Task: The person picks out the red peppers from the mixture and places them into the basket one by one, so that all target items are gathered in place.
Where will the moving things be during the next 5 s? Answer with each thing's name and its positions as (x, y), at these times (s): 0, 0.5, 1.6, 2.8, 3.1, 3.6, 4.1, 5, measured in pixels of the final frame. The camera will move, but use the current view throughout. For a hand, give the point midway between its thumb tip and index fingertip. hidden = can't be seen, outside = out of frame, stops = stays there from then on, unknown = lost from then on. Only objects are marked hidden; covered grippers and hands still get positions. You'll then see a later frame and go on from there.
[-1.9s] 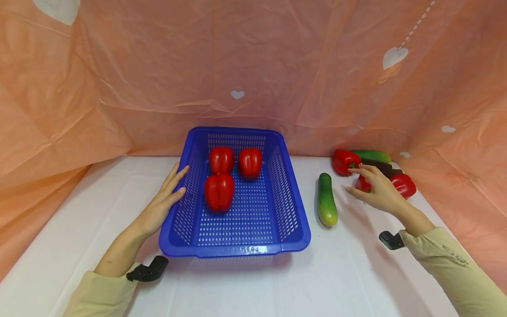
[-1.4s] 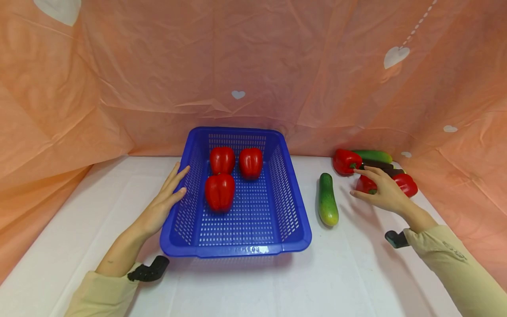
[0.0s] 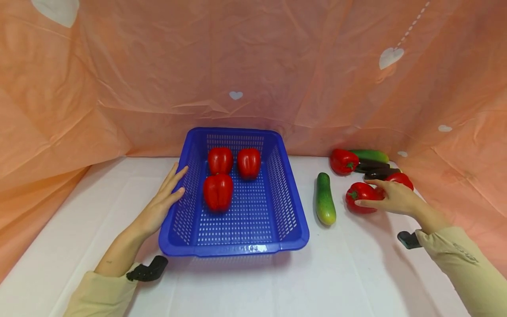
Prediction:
red bell pepper: (363, 198) (360, 208) (353, 208) (336, 182) (330, 180) (314, 170) (303, 165) (275, 171)
right hand: (360, 194) (352, 198) (347, 210) (334, 185) (328, 183) (312, 170) (299, 164) (267, 171)

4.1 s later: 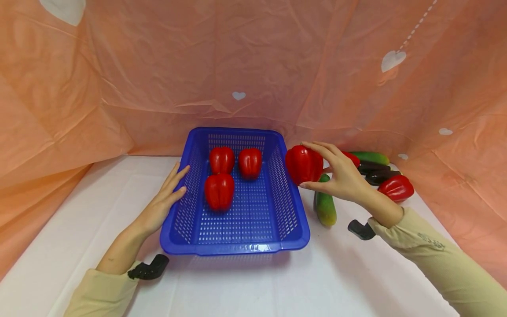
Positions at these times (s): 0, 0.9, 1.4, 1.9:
red bell pepper: (304, 165) (277, 171) (262, 179) (251, 183)
right hand: (300, 165) (268, 171) (253, 180) (241, 182)

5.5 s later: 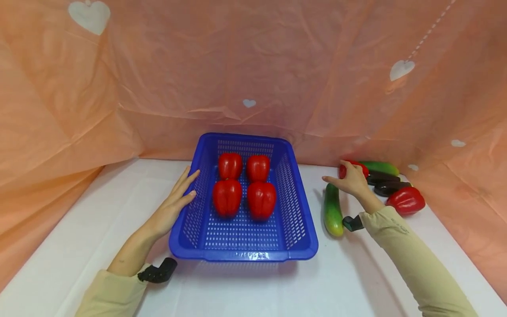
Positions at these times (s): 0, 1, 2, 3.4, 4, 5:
red bell pepper: (353, 173) (352, 171) (355, 185) (340, 166) (323, 163) (291, 162)
right hand: (330, 170) (344, 168) (346, 186) (331, 173) (314, 170) (282, 172)

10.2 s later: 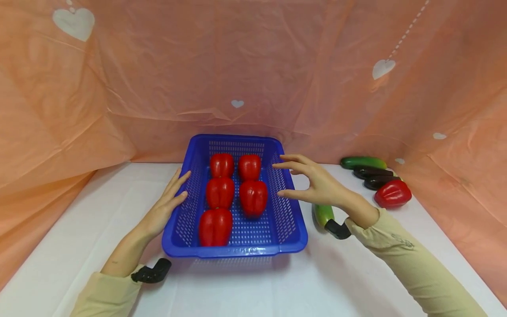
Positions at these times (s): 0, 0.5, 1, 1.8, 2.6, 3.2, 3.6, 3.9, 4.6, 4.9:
right hand: (275, 181) (298, 179) (314, 180) (332, 184) (347, 187) (359, 189) (370, 189) (378, 190) (385, 192) (386, 192)

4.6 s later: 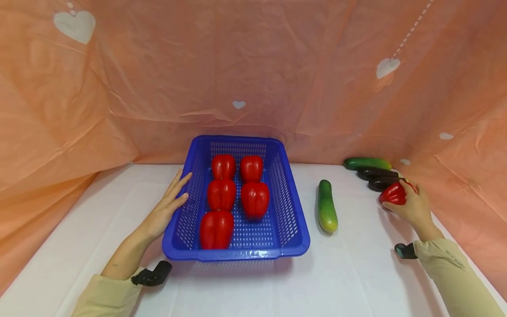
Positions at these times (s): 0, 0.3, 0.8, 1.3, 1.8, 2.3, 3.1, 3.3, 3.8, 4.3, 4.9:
red bell pepper: (395, 195) (395, 195) (392, 194) (384, 187) (372, 179) (362, 174) (345, 173) (340, 174) (327, 177) (317, 179) (298, 186)
right hand: (390, 193) (391, 194) (387, 195) (378, 189) (368, 182) (357, 177) (339, 178) (336, 179) (325, 182) (316, 185) (297, 192)

